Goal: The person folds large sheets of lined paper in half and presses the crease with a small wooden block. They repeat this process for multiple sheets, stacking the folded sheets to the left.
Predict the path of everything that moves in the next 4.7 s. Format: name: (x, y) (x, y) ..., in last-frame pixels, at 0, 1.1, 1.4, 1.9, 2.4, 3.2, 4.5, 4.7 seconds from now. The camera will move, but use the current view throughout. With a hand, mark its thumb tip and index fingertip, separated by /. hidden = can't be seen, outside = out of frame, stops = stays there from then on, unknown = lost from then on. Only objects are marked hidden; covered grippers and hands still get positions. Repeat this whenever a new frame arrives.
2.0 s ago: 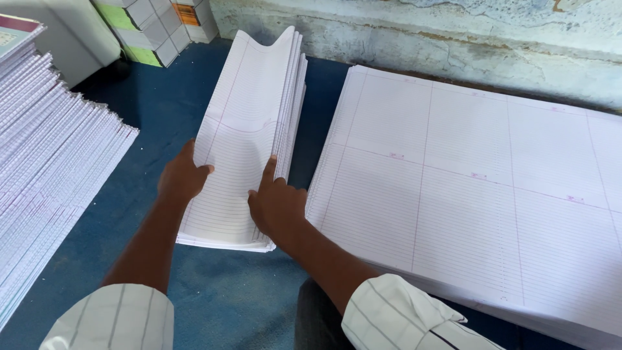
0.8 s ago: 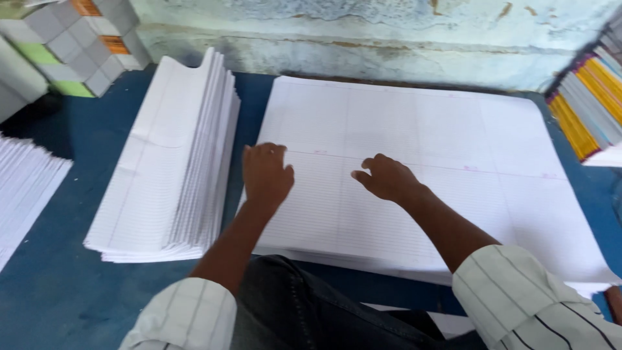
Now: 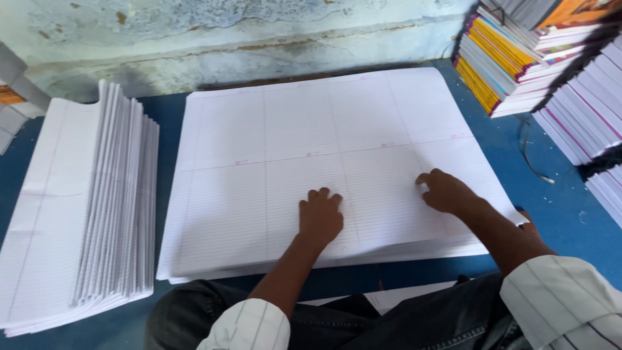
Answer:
left hand: (335, 214)/(337, 199) (403, 227)/(406, 209) (404, 227)/(406, 211) (424, 255)/(407, 209) (422, 251)/(408, 207) (439, 235)/(412, 211) (440, 147)/(441, 155) (439, 139)/(438, 147)
right hand: (425, 196)/(421, 184) (505, 209)/(510, 208) (503, 211)/(512, 207) (504, 211)/(509, 208) (503, 210)/(511, 215) (506, 212)/(517, 207) (504, 232)/(499, 227) (505, 234)/(501, 232)

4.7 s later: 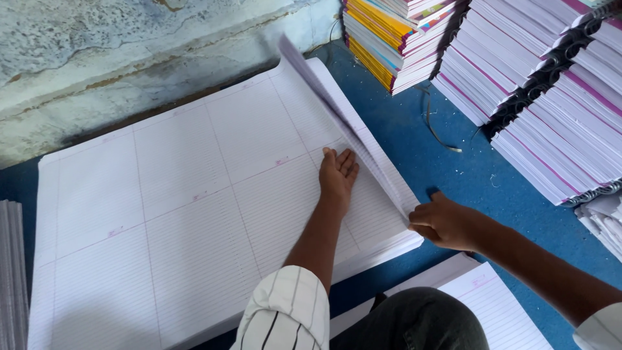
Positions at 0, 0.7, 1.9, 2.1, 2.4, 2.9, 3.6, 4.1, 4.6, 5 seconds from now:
left hand: (325, 148)/(334, 151) (359, 135)/(334, 136) (360, 137)/(351, 136) (363, 140)/(351, 135) (362, 141)/(354, 135) (356, 144)/(332, 124) (360, 138)/(350, 134) (355, 141)/(357, 147) (351, 140)/(354, 149) (347, 139)/(323, 124)
right hand: (413, 233)/(410, 229) (411, 235)/(406, 231) (417, 236)/(410, 232) (416, 236)/(408, 232) (416, 236)/(408, 232) (415, 236)/(407, 231) (415, 236)/(406, 231) (415, 234)/(410, 232) (377, 155)/(380, 152) (369, 141)/(371, 143)

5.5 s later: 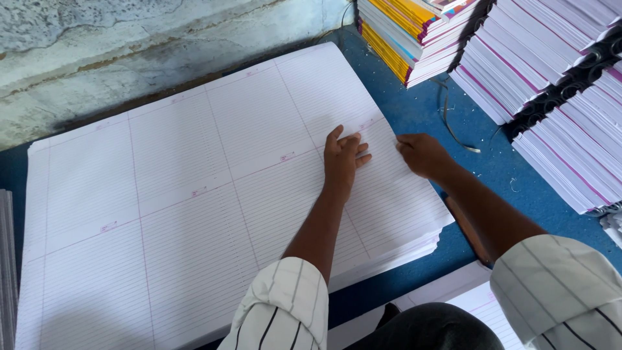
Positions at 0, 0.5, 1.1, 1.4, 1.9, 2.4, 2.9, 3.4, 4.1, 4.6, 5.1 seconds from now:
bunch of large lined sheets: (234, 182) (234, 179) (212, 194) (196, 205) (203, 205) (170, 219) (138, 228) (123, 230) (120, 230) (122, 230) (124, 227)
left hand: (357, 136)/(342, 128) (377, 131)/(377, 140) (305, 137)/(298, 141) (247, 162)/(240, 170) (176, 215)/(172, 223) (113, 253)/(110, 256) (65, 272)/(61, 275) (44, 277)/(40, 281) (44, 280)/(34, 285) (45, 279)/(37, 282) (34, 282)/(34, 284)
right hand: (398, 145)/(398, 145) (397, 139)/(407, 145) (300, 156)/(320, 155) (263, 178)/(282, 177) (265, 192)/(276, 164) (229, 211)/(256, 166) (189, 221)/(210, 169) (182, 217)/(199, 170) (178, 188)/(199, 162) (183, 191)/(200, 164) (198, 193)/(203, 162)

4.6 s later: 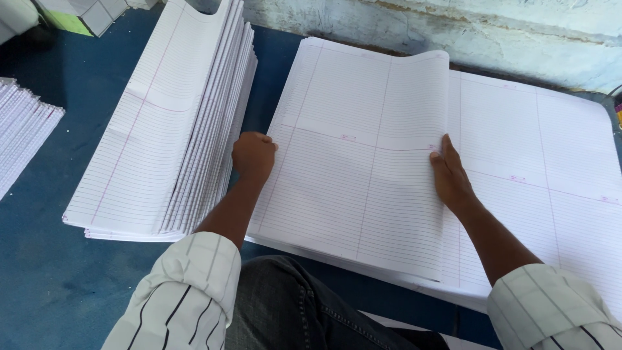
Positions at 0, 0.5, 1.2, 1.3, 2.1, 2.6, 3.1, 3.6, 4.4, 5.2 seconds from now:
small brown wooden block: outside outside outside outside outside outside outside outside outside (487, 222)
left hand: (275, 145)/(268, 143) (271, 142)/(269, 144) (277, 139)/(282, 134) (285, 145)/(281, 144) (330, 155)/(350, 144) (359, 189)/(345, 150) (351, 184)/(364, 144) (352, 184)/(365, 144) (354, 184)/(369, 148) (357, 186)/(368, 149)
right hand: (435, 152)/(447, 138) (425, 158)/(443, 136) (419, 163)/(434, 141) (419, 162)/(431, 141) (458, 167)/(460, 153) (591, 234)/(589, 232) outside outside (556, 196)/(548, 169) (445, 223)/(429, 201)

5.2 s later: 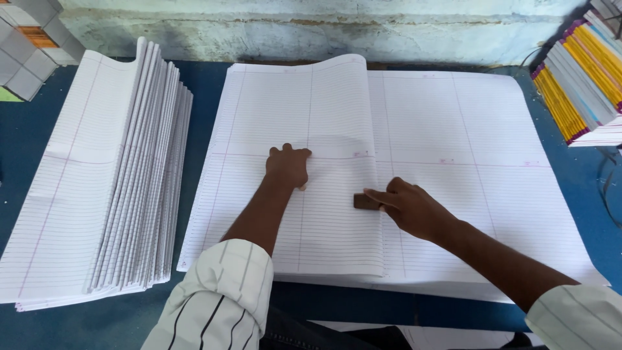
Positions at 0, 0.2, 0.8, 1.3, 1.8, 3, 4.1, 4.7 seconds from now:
small brown wooden block: (384, 204) (381, 200) (374, 126) (375, 85) (376, 72) (379, 193) (459, 190) (489, 197)
left hand: (301, 191)/(307, 154) (303, 191)/(306, 155) (297, 190)/(303, 150) (299, 177)/(304, 148) (297, 182)/(303, 148) (294, 180)/(287, 174) (303, 185)/(286, 175) (302, 184)/(287, 178)
right hand: (381, 209)/(364, 192) (383, 206)/(368, 188) (377, 132)/(370, 117) (377, 92)/(376, 77) (375, 80)/(379, 64) (378, 200)/(364, 183) (455, 192)/(456, 175) (466, 188)/(471, 173)

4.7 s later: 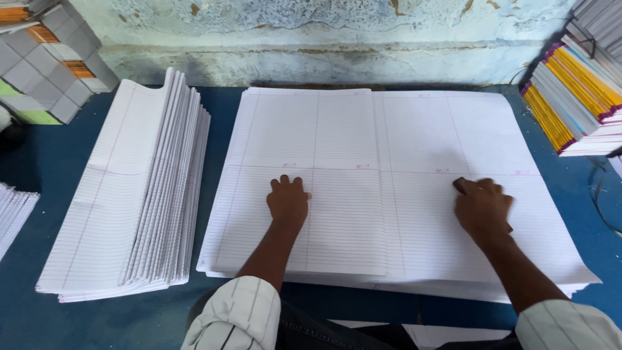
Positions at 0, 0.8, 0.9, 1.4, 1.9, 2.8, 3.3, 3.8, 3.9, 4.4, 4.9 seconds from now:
bunch of large lined sheets: (301, 172) (306, 170) (312, 170) (356, 172) (367, 172) (342, 169) (329, 171) (324, 170) stops
left hand: (310, 196)/(295, 190) (295, 190)/(289, 180) (287, 186)/(280, 176) (276, 193)/(263, 188) (286, 197)/(285, 199) (287, 190)/(284, 187) (293, 185)/(287, 187) (300, 187)/(286, 189) (302, 188)/(286, 189) (300, 193)/(286, 191) (291, 189)/(284, 184)
right hand: (461, 198)/(465, 184) (371, 171)/(379, 173) (375, 170)/(381, 174) (421, 171)/(426, 175) (412, 163)/(423, 148) (377, 171)/(387, 154) (350, 180)/(352, 155) (338, 177)/(355, 152) (332, 177)/(350, 153) (339, 171)/(348, 154) (339, 171)/(345, 154)

